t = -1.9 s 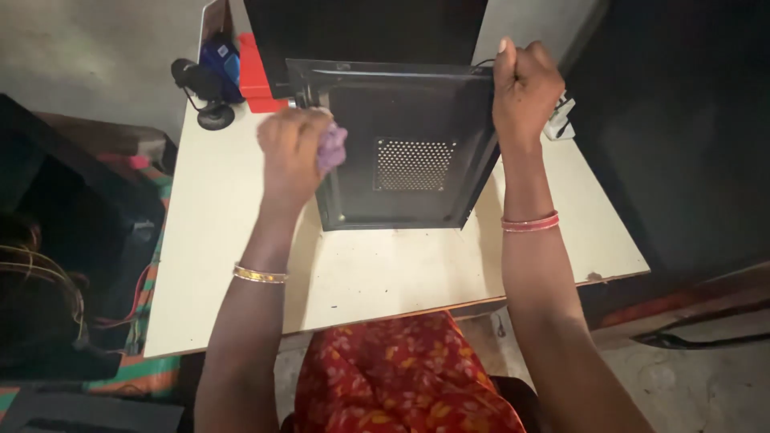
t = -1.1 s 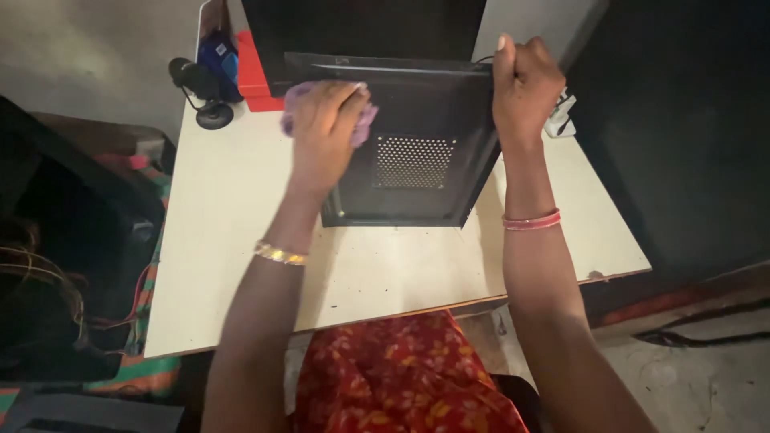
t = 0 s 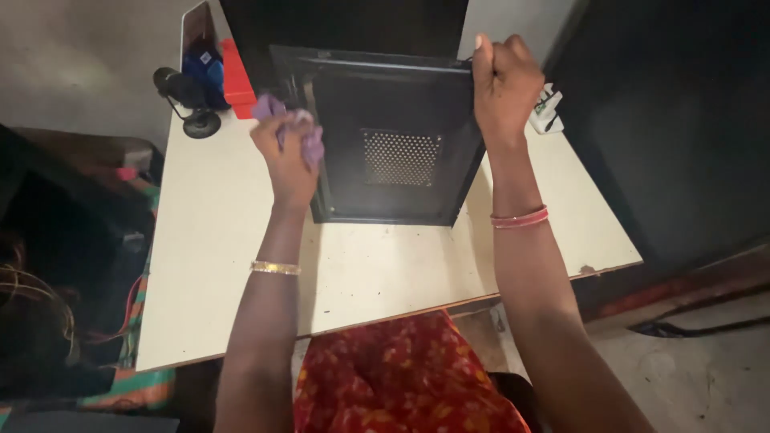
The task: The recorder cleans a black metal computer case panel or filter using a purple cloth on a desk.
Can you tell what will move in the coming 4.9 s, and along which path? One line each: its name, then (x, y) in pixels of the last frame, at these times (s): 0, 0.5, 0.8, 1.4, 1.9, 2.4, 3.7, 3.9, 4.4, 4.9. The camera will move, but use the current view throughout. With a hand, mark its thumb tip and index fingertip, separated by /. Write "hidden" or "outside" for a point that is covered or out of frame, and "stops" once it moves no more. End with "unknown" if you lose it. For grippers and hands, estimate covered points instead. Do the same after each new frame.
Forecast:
black metal computer case panel: (383, 142) (383, 151) (383, 152) (387, 179) (380, 202) stops
purple cloth: (295, 130) (315, 167) (389, 89) (354, 196) (366, 230) (371, 210) (377, 155) (364, 152) (340, 144) (417, 153)
left hand: (304, 130)/(292, 115) (324, 182)/(320, 145) (383, 106)/(386, 54) (351, 192)/(349, 165) (364, 225)/(364, 201) (373, 206)/(359, 177) (343, 211)/(339, 189) stops
right hand: (481, 38)/(492, 65) (481, 41)/(491, 67) (482, 42)/(486, 56) (444, 142)/(446, 143) (424, 164)/(436, 158) (379, 191)/(372, 184) (369, 172)/(363, 166) (360, 163)/(350, 155) (352, 151)/(349, 145) (420, 177)/(419, 163)

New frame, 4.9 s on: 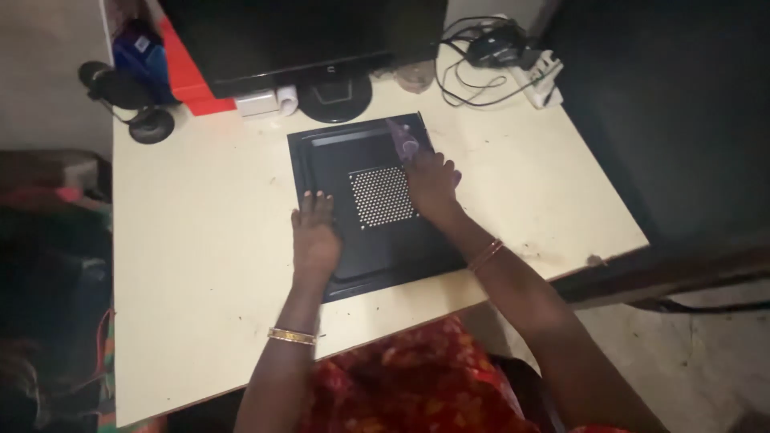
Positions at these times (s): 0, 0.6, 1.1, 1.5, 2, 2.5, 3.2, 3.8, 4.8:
purple cloth: (409, 147) (418, 151) (450, 245) (356, 290) (464, 255) (531, 236) (520, 260) (448, 226) (332, 241)
left hand: (333, 226)/(328, 197) (334, 223)/(331, 199) (334, 230)/(328, 200) (337, 223)/(331, 200) (336, 223)/(329, 199) (335, 222)/(327, 199) (335, 224)/(326, 199) (402, 298)/(396, 268) (365, 318)/(367, 301)
right hand: (414, 174)/(411, 158) (423, 139)/(427, 134) (459, 258)/(451, 242) (365, 309)/(342, 293) (482, 267)/(471, 257) (547, 240)/(550, 219) (535, 265)/(544, 261) (448, 232)/(457, 223) (337, 262)/(321, 256)

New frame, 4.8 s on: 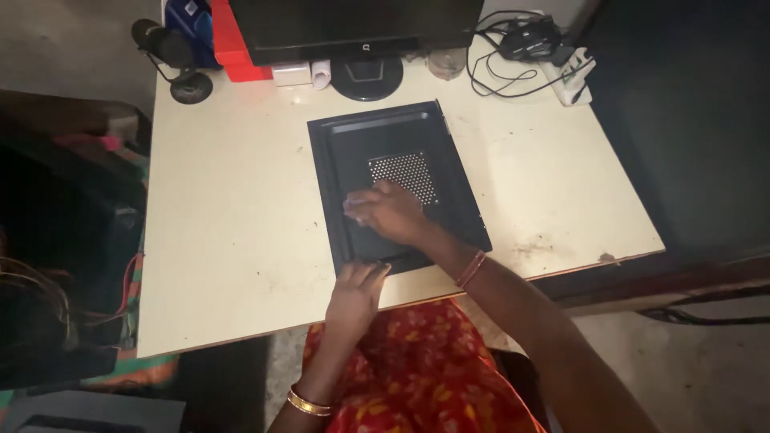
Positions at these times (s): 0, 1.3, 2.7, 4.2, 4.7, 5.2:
black metal computer case panel: (396, 186) (398, 189) (410, 226) (417, 214) (419, 208) (415, 205)
purple cloth: (357, 206) (401, 225) (460, 219) (366, 166) (399, 164) (413, 146)
left hand: (383, 281)/(386, 265) (387, 282)/(388, 266) (380, 217)/(366, 184) (401, 239)/(374, 202) (400, 234)/(375, 197) (401, 230)/(377, 194)
right hand: (361, 227)/(346, 219) (408, 234)/(395, 226) (455, 221)/(457, 208) (340, 172)/(312, 164) (351, 160)/(347, 154) (401, 147)/(405, 146)

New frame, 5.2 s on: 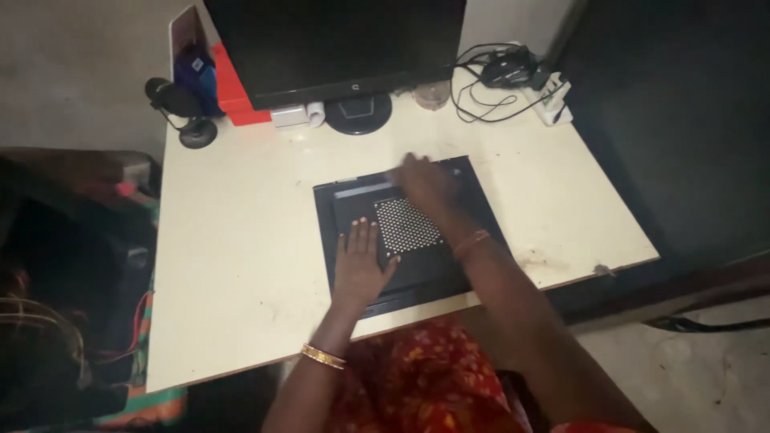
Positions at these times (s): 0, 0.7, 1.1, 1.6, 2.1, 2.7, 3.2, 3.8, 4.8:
purple cloth: (403, 177) (501, 190) (509, 191) (483, 160) (488, 186) (380, 190) (337, 175) (335, 173) (398, 165)
left hand: (397, 257)/(372, 224) (353, 202)/(339, 183) (349, 201)/(336, 184) (348, 200)/(333, 181) (349, 201)/(333, 184) (370, 190)/(368, 163) (346, 189)/(348, 179) (336, 185)/(334, 167) (379, 202)/(372, 174)
right hand: (392, 178)/(396, 177) (468, 173)/(458, 165) (475, 170)/(459, 160) (473, 167)/(465, 160) (451, 171)/(449, 165) (398, 164)/(394, 154) (411, 186)/(407, 168) (401, 203)/(397, 184) (398, 185)/(392, 178)

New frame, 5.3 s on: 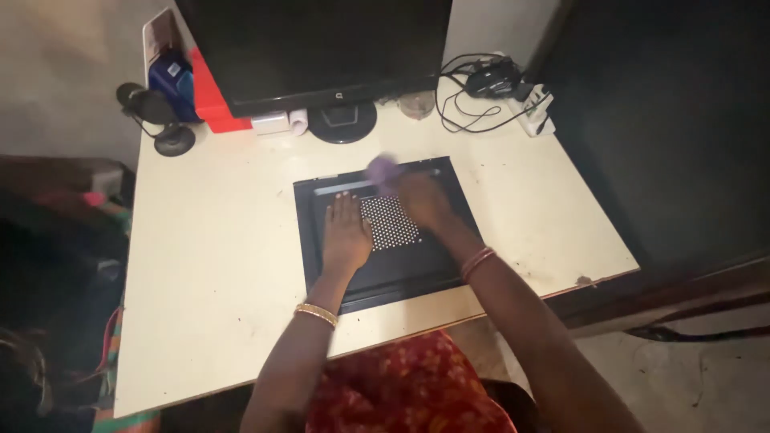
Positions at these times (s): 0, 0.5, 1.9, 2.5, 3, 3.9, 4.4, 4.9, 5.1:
purple cloth: (384, 173) (446, 172) (458, 190) (492, 265) (534, 242) (327, 195) (353, 202) (301, 209) (295, 204)
left hand: (365, 221)/(353, 197) (349, 206)/(347, 183) (374, 204)/(355, 179) (368, 202)/(353, 178) (365, 200)/(354, 177) (320, 209)/(318, 180) (342, 205)/(350, 181) (291, 209)/(286, 192) (289, 209)/(279, 198)
right hand: (394, 200)/(381, 190) (436, 181)/(434, 174) (462, 201)/(457, 190) (491, 278)/(481, 262) (530, 248)/(527, 242) (389, 254)/(392, 220) stops

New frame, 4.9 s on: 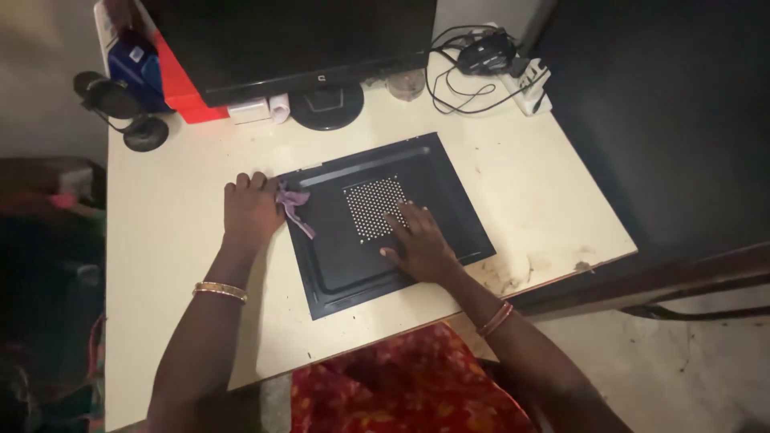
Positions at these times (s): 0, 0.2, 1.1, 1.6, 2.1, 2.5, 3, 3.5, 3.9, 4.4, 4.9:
purple cloth: (291, 203) (285, 198) (322, 243) (337, 188) (357, 267) (349, 239) (418, 215) (307, 176) (413, 149) (458, 245) (425, 144)
left hand: (280, 203)/(274, 185) (278, 204)/(266, 192) (305, 247)/(303, 224) (323, 205)/(309, 184) (353, 281)/(331, 293) (316, 254)/(315, 212) (325, 227)/(326, 209) (362, 233)/(328, 207) stops
right hand: (384, 252)/(389, 214) (385, 252)/(390, 214) (385, 250)/(392, 212) (384, 248)/(392, 211) (385, 246)/(391, 210) (346, 249)/(336, 217) (411, 230)/(410, 226) (319, 183)/(298, 169) (418, 156)/(401, 143) (460, 256)/(455, 237) (403, 157)/(418, 134)

